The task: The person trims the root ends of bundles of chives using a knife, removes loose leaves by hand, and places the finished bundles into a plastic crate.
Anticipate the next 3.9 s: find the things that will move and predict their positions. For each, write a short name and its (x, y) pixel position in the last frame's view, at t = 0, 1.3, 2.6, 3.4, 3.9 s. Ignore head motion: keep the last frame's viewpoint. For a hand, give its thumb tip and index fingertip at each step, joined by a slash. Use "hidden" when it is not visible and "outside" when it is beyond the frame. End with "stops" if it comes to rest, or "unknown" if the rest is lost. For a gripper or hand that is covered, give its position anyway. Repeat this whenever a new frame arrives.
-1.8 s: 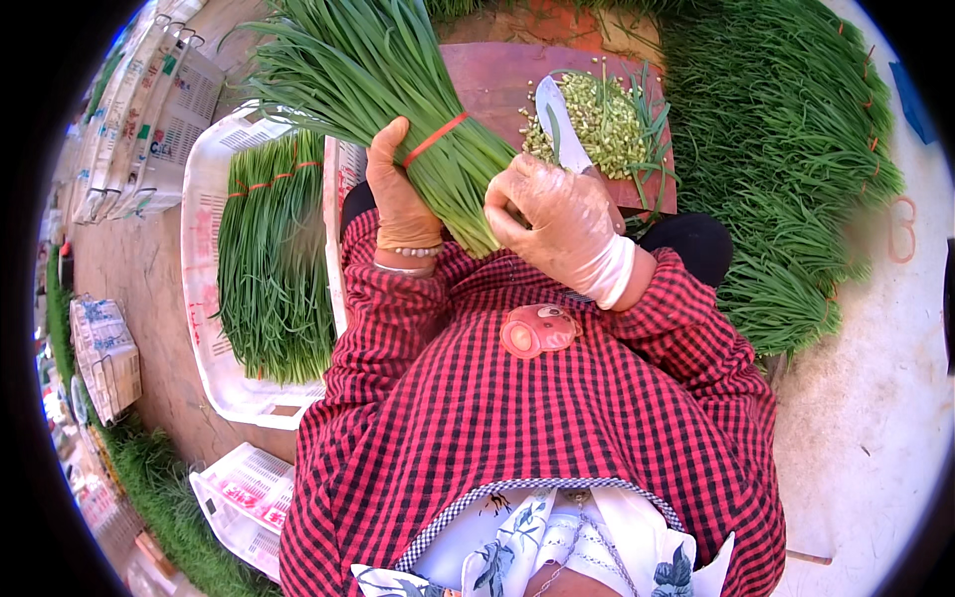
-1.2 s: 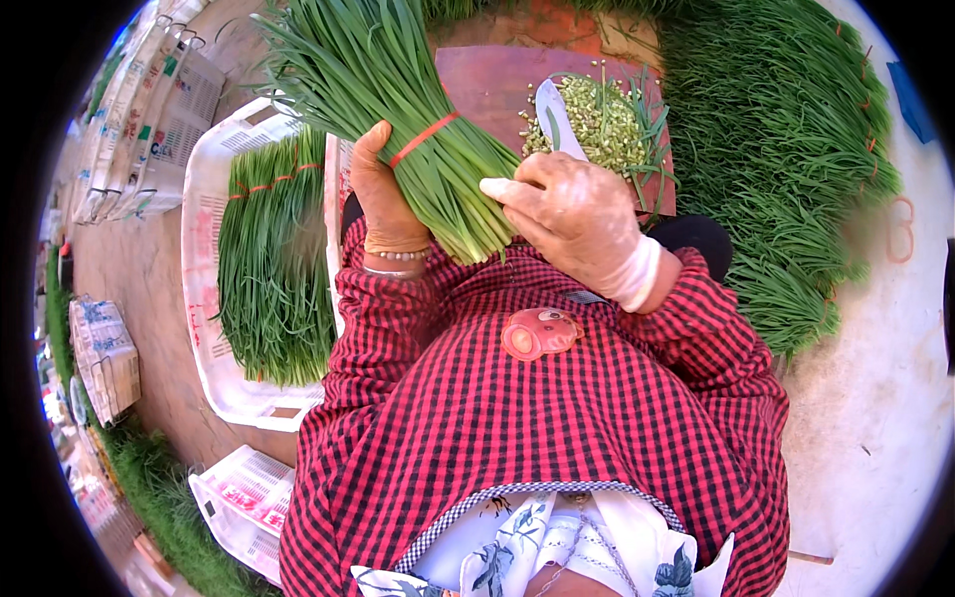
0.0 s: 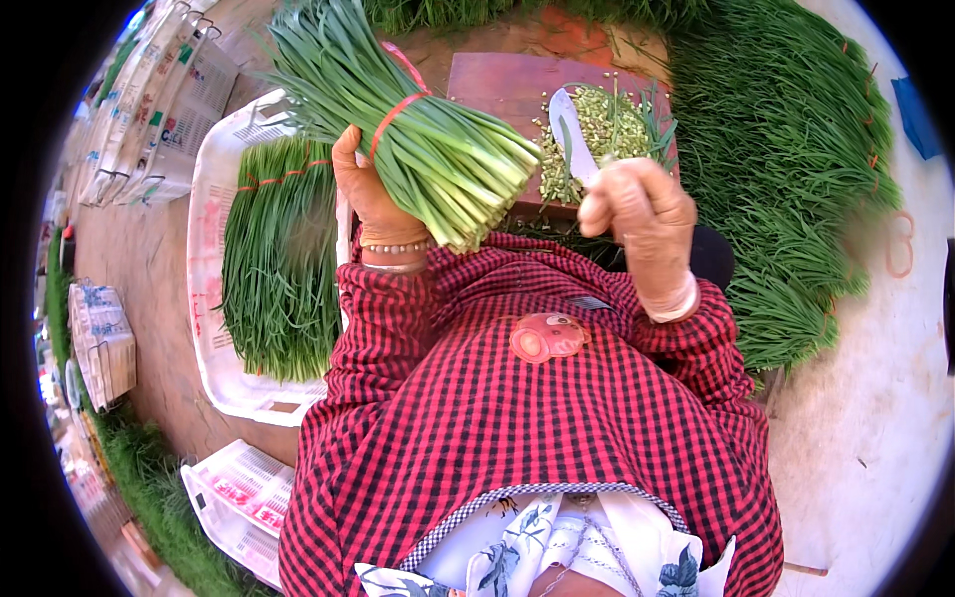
chive bundle with red tie: (388, 119) (448, 155) (316, 242) hidden hidden
left hand: (348, 132)/(381, 97) (438, 136)/(442, 114) (358, 252)/(351, 231) (315, 86)/(291, 65) (368, 104)/(349, 79)
right hand: (601, 181)/(586, 188) (464, 208)/(461, 132) (771, 309)/(771, 306) (798, 354)/(789, 363) (756, 402)/(746, 410)

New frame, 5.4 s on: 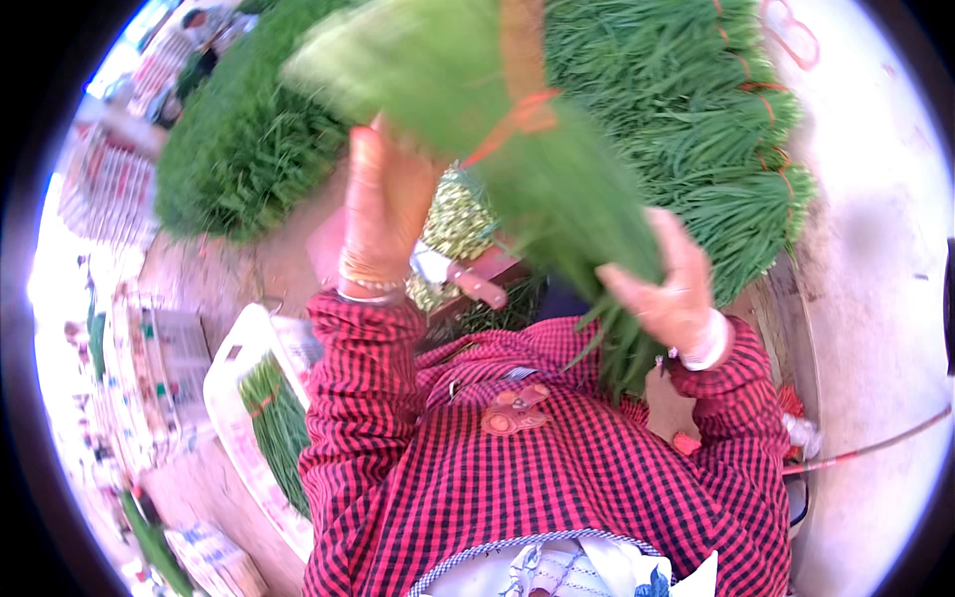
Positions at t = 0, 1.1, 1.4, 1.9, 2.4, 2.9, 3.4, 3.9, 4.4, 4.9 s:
chive bundle with red tie: (530, 157) (339, 359) (340, 365) (360, 353) (322, 363) (379, 218) (408, 272) (428, 244) (401, 231) (432, 232)
knife with wooden handle: (445, 272) (459, 241) (464, 255) (441, 235) (443, 241) (428, 271) (401, 333) stops
left hand: (340, 143)/(379, 105) (450, 283)/(394, 223) (452, 286)/(404, 234) (454, 278)/(420, 249) (443, 278)/(410, 240) (415, 351)/(393, 297) (341, 291)/(384, 258) (334, 279)/(350, 255) (303, 266)/(327, 239) (363, 283)/(395, 268)
right hand: (614, 279)/(630, 216) (502, 291)/(511, 258) (507, 302)/(519, 278) (474, 273)/(488, 261) (469, 274)/(481, 263) (427, 230)/(402, 272) (406, 332)/(394, 319) (371, 225)/(377, 184) (423, 298)/(410, 247) (417, 323)/(401, 301)

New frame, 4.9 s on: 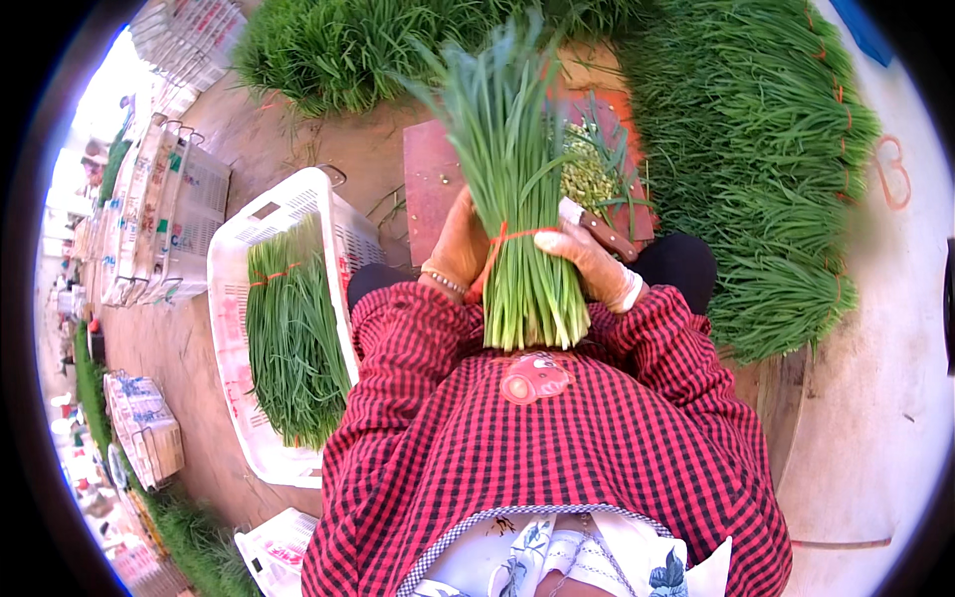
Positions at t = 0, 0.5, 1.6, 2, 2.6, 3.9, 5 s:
chive bundle with red tie: (512, 187) (520, 186) (503, 185) (477, 200) (424, 199) (403, 205) (351, 224)
left hand: (476, 185)/(514, 186) (464, 156)/(486, 150) (437, 162)/(474, 158) (466, 208)/(508, 210) (411, 203)/(461, 194) (402, 209)/(439, 202) (330, 252)/(369, 192)
right hand: (542, 237)/(515, 216) (581, 116)/(584, 95) (528, 226)/(506, 214) (512, 226)/(511, 212) (501, 253)/(496, 238) (496, 253)/(496, 243) (418, 254)/(406, 238)

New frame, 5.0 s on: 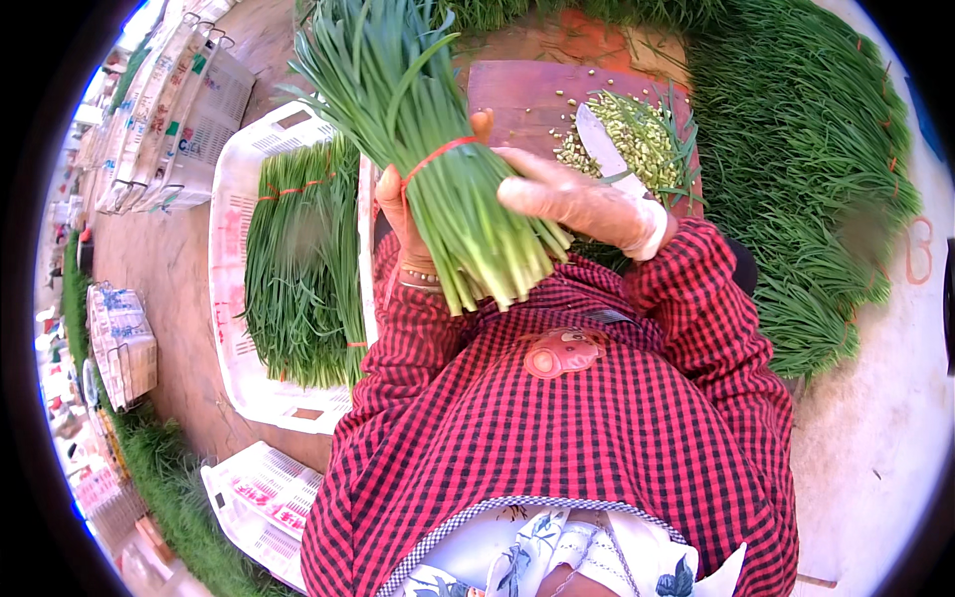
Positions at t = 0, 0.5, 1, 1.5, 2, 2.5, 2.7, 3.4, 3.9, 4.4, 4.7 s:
chive bundle with red tie: (422, 134) (464, 180) (436, 165) (276, 198) (329, 293) (330, 285) (334, 276) stops
chive bundle with red tie: hidden hidden hidden hidden hidden hidden hidden (778, 310) (778, 310) (792, 296) (815, 289)
left hand: (382, 163)/(442, 107) (462, 190)/(508, 184) (442, 187)/(491, 181) (261, 197)/(316, 180) (343, 336)/(336, 320) (360, 337)/(356, 328) (338, 330)/(315, 334) (334, 281)/(313, 255) (286, 251)/(283, 219) (385, 147)/(370, 128) (586, 38)/(572, 37)
right hand: (506, 188)/(476, 168) (499, 236)/(508, 197) (513, 201)/(504, 186) (570, 206)/(564, 197) (697, 180)/(691, 182) (705, 198)/(702, 198) (733, 202)/(729, 202) (715, 399)/(707, 402) (821, 320)/(814, 335) (843, 302)/(843, 305) (870, 308)/(871, 291)

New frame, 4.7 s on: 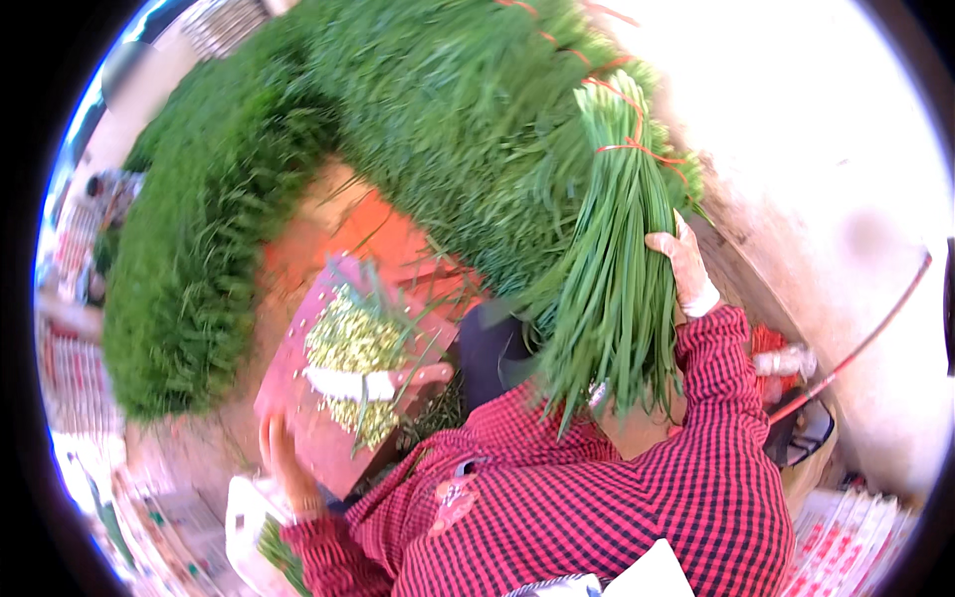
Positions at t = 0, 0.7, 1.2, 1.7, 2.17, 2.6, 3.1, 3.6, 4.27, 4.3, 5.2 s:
chive bundle with red tie: (619, 239) (233, 510) (325, 486) (333, 481) (336, 478) (299, 492) (342, 372) (314, 426) (317, 440) (316, 441) (340, 382)
knife with wooden handle: (378, 384) (385, 370) (367, 363) (367, 392) (358, 380) (345, 379) (354, 416) (370, 468) stops
left hand: (274, 417)/(275, 402) (225, 545)/(171, 511) (371, 413)/(305, 386) (369, 410)/(335, 396) (374, 407)/(342, 394) (331, 442)/(287, 417) (372, 474)/(329, 450) (267, 480)/(276, 441) (278, 488)/(274, 463) (278, 489)/(274, 463) (296, 471)/(295, 442)
right hand: (654, 240)/(646, 208) (414, 382)/(406, 361) (401, 391)/(412, 374) (416, 412)/(427, 391) (394, 400)/(404, 383) (379, 392)/(386, 369) (357, 400)/(346, 417) (397, 431)/(383, 404) (405, 523)/(384, 520) (397, 508)/(365, 491) (331, 332)/(333, 318)

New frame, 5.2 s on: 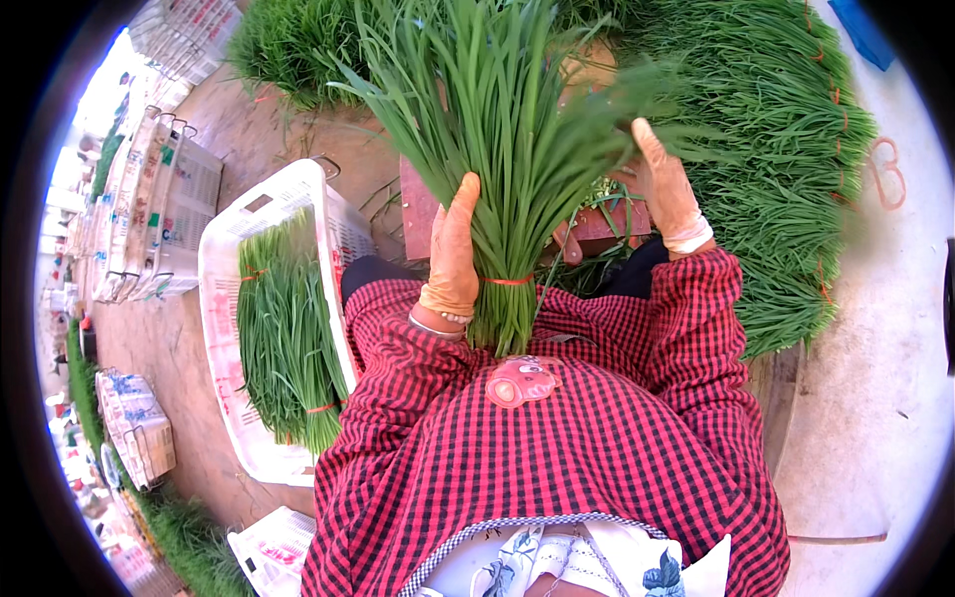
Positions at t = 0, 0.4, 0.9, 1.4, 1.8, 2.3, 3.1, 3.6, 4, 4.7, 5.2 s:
chive bundle with red tie: (504, 179) (503, 174) (498, 179) (490, 182) (491, 171) (475, 178) (482, 178) (491, 176) (453, 160) (488, 176) (474, 178)
left hand: (474, 180)/(488, 164) (478, 184)/(494, 166) (485, 198)/(493, 176) (474, 192)/(484, 174) (475, 189)/(481, 173) (444, 193)/(454, 181) (462, 191)/(464, 172) (474, 189)/(476, 168) (435, 170)/(441, 153) (453, 153)/(490, 150) (430, 161)/(466, 149)
right hand: (630, 133)/(615, 129) (558, 161)/(547, 142) (484, 185)/(479, 155) (501, 171)/(486, 150) (483, 177)/(492, 165) (594, 72)/(589, 56) (518, 123)/(522, 120) (460, 94)/(457, 43) (592, 74)/(588, 66) (500, 221)/(488, 184) (548, 114)/(558, 145)

